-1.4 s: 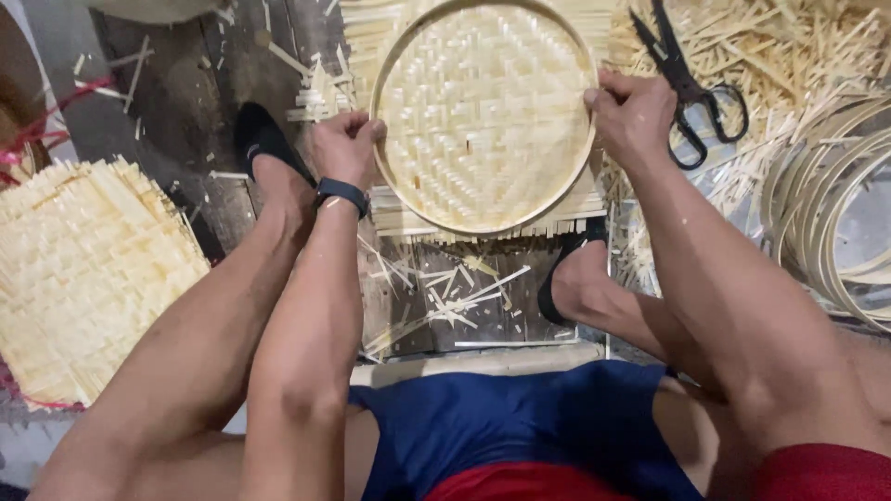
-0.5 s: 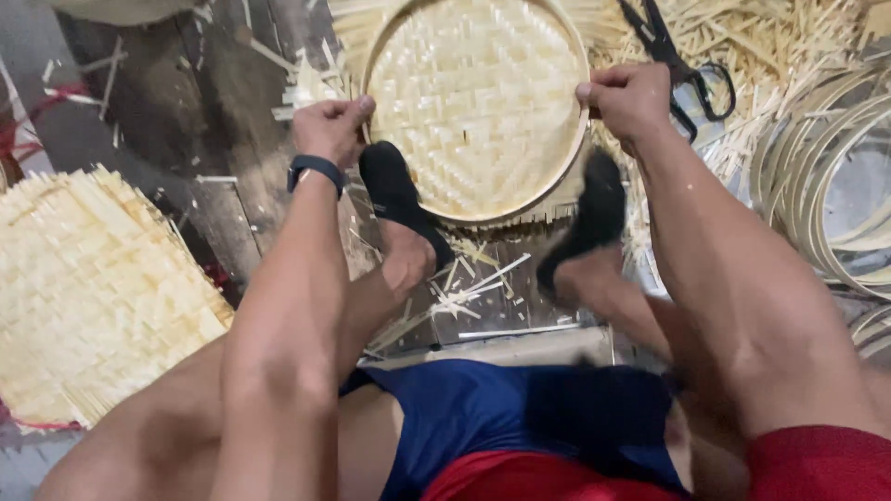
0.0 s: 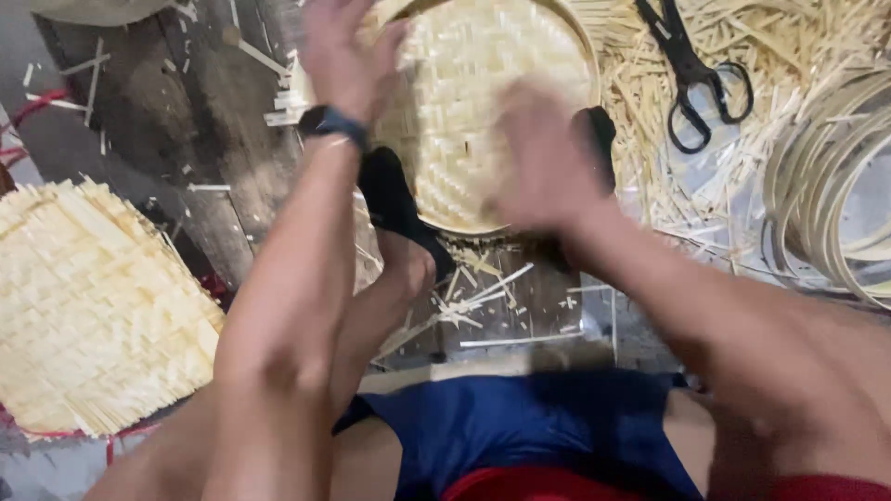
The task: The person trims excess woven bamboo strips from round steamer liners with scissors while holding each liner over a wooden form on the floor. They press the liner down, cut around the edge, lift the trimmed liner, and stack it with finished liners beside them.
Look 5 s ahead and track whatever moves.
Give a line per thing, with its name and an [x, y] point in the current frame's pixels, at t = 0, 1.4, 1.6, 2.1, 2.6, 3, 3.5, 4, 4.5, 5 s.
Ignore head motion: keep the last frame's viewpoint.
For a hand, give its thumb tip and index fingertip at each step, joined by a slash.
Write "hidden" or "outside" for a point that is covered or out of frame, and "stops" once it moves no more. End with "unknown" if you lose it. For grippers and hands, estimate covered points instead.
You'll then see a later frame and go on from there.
black scissors: [689, 72] [689, 72] [689, 72] [689, 72] [658, 108] [652, 147] [585, 108] [581, 103] [605, 107] [621, 93]
round wooden form: hidden hidden hidden [487, 118] [473, 142] [470, 129] [470, 137] [476, 145] stops
woven bamboo liner: [480, 111] [480, 111] [469, 125] [489, 142] [474, 144] [469, 134] [469, 141] stops
bamboo hoop: [483, 109] [483, 109] [470, 125] [492, 129] [476, 139] [471, 129] [471, 136] [477, 144] stops
left hand: [407, 44]/[386, 15] [301, 90]/[315, 115] [344, 101]/[340, 117] [283, 80]/[341, 76] [510, 105]/[436, 95] [529, 162]/[497, 82] [523, 173]/[502, 87] [508, 192]/[512, 103] [482, 215]/[527, 145] [504, 196]/[485, 141]
right hand: [490, 192]/[501, 118] [770, 72]/[771, 62] [621, 95]/[617, 94] [666, 35]/[609, 59] [662, 141]/[697, 110] [638, 174]/[663, 166] [606, 137]/[634, 124] [608, 128]/[632, 118] [622, 119]/[649, 119] [639, 124]/[663, 129]

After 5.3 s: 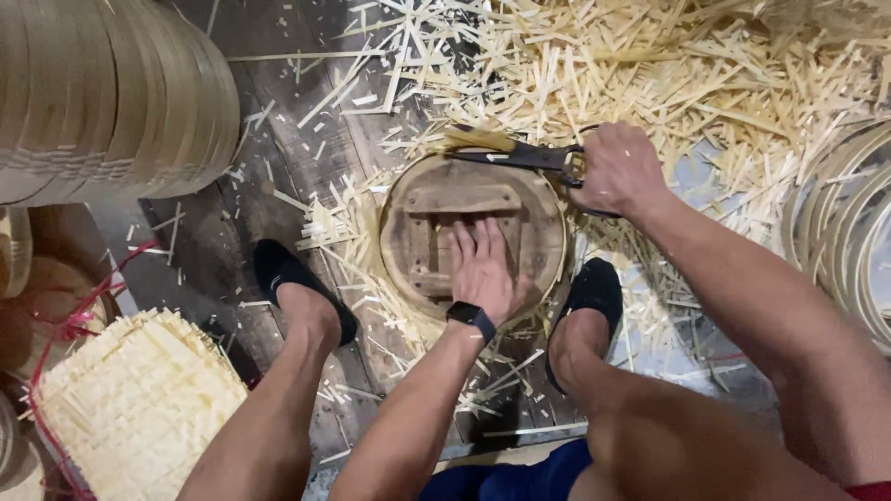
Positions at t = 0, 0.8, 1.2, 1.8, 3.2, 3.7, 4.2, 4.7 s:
black scissors: [540, 157] [623, 149] [562, 176] [570, 176] [584, 171] [588, 163] [596, 171] [578, 159]
left hand: [523, 275]/[479, 218] [497, 270]/[471, 225] [521, 270]/[471, 203] [515, 302]/[511, 222] [528, 269]/[478, 225] [520, 300]/[494, 238] [491, 317]/[504, 263] [466, 329]/[498, 277]
right hand: [586, 186]/[614, 163] [632, 178]/[668, 170] [598, 198]/[618, 182] [602, 197]/[620, 175] [616, 184]/[636, 178] [615, 181]/[634, 166] [625, 196]/[642, 176] [619, 178]/[638, 169]

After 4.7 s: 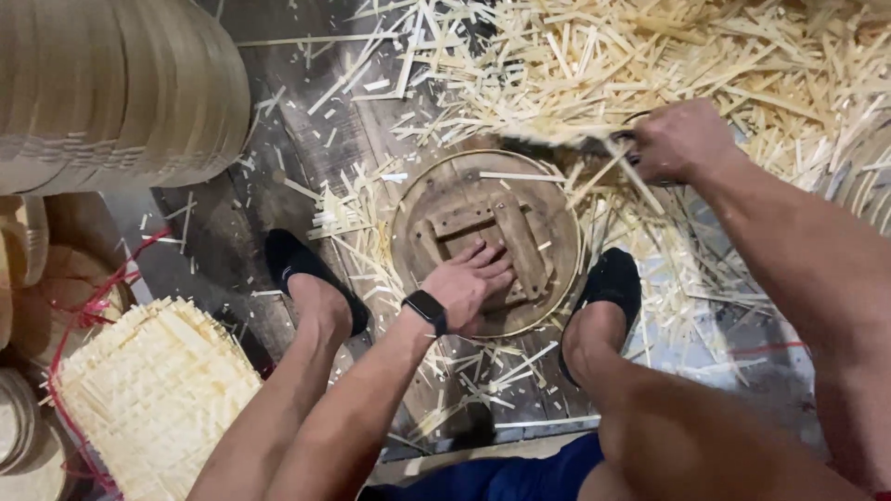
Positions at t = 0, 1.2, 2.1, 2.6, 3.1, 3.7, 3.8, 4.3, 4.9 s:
black scissors: [599, 145] [668, 126] stops
round wooden form: [486, 242] [491, 245] [484, 216] [477, 218] [567, 235] [478, 249] [465, 252] [405, 261] [405, 261]
woven bamboo liner: hidden hidden hidden hidden [402, 192] [446, 204] [456, 204] [469, 117] outside
bamboo hoop: [486, 242] [492, 245] [483, 216] [477, 218] [402, 192] [446, 204] [456, 204] [469, 117] outside
left hand: [477, 320]/[510, 268] [432, 171]/[425, 177] [440, 294]/[428, 294] [435, 281]/[412, 269] [325, 235]/[324, 216] [328, 156]/[338, 174] [355, 153]/[353, 153] [457, 252]/[463, 218] outside
right hand: [639, 164]/[660, 155] [577, 245]/[588, 243] [576, 239]/[580, 234] [559, 221]/[575, 194] [656, 156]/[599, 147] [593, 217]/[556, 238] [596, 231]/[566, 245] [592, 230]/[564, 248] [581, 235]/[559, 254]

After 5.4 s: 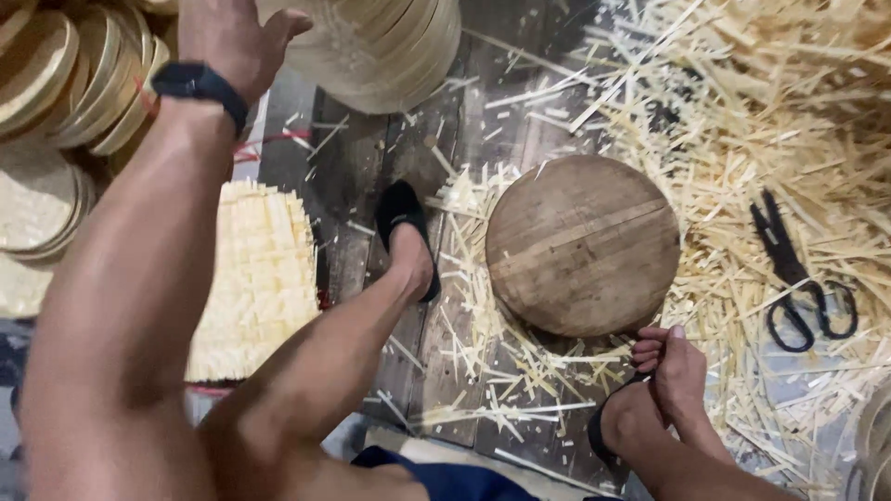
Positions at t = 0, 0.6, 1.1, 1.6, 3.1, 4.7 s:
woven bamboo liner: [239, 281] [210, 284] [172, 257] [636, 277] [624, 237] [620, 245]
left hand: [294, 26]/outside [297, 287]/[287, 294] [178, 234]/[162, 249] [567, 378]/[583, 356] [507, 235]/[485, 236] [578, 153]/[600, 140]
right hand: [679, 327]/[644, 335] [676, 325]/[646, 336] [684, 326]/[649, 334] [720, 305]/[709, 300] [633, 300]/[651, 255] unknown

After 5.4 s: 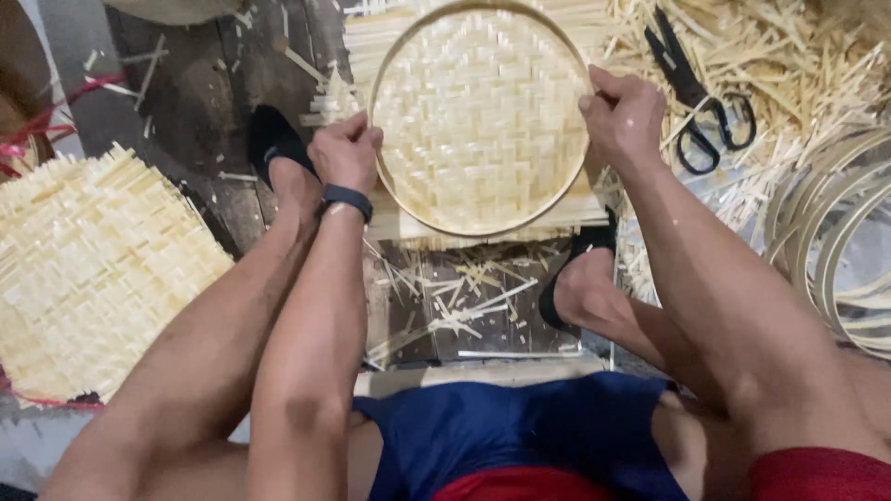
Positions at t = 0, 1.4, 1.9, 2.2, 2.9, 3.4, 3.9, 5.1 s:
black scissors: [695, 95] [695, 95] [695, 95] [695, 95] [695, 95] [695, 95] [695, 95] [619, 127]
round wooden form: hidden hidden hidden hidden hidden [516, 137] [507, 169] [493, 156]
woven bamboo liner: [480, 122] [480, 122] [480, 122] [480, 122] [477, 155] [542, 167] [529, 153] [521, 138]
bamboo hoop: [482, 118] [498, 134] [486, 143] [483, 164] [467, 155] [508, 166] [504, 172] [490, 159]
left hand: [376, 133]/[364, 115] [472, 39]/[462, 7] [478, 32]/[470, 45] [462, 49]/[458, 58] [362, 139]/[374, 162] [347, 119]/[397, 122] [511, 93]/[486, 53] [550, 165]/[519, 103]
right hand: [586, 101]/[594, 71] [474, 231]/[482, 165] [499, 29]/[505, 5] [526, 36]/[523, 49] [599, 139]/[588, 153] [684, 72]/[628, 87] [567, 156]/[580, 151] [613, 168]/[651, 150]

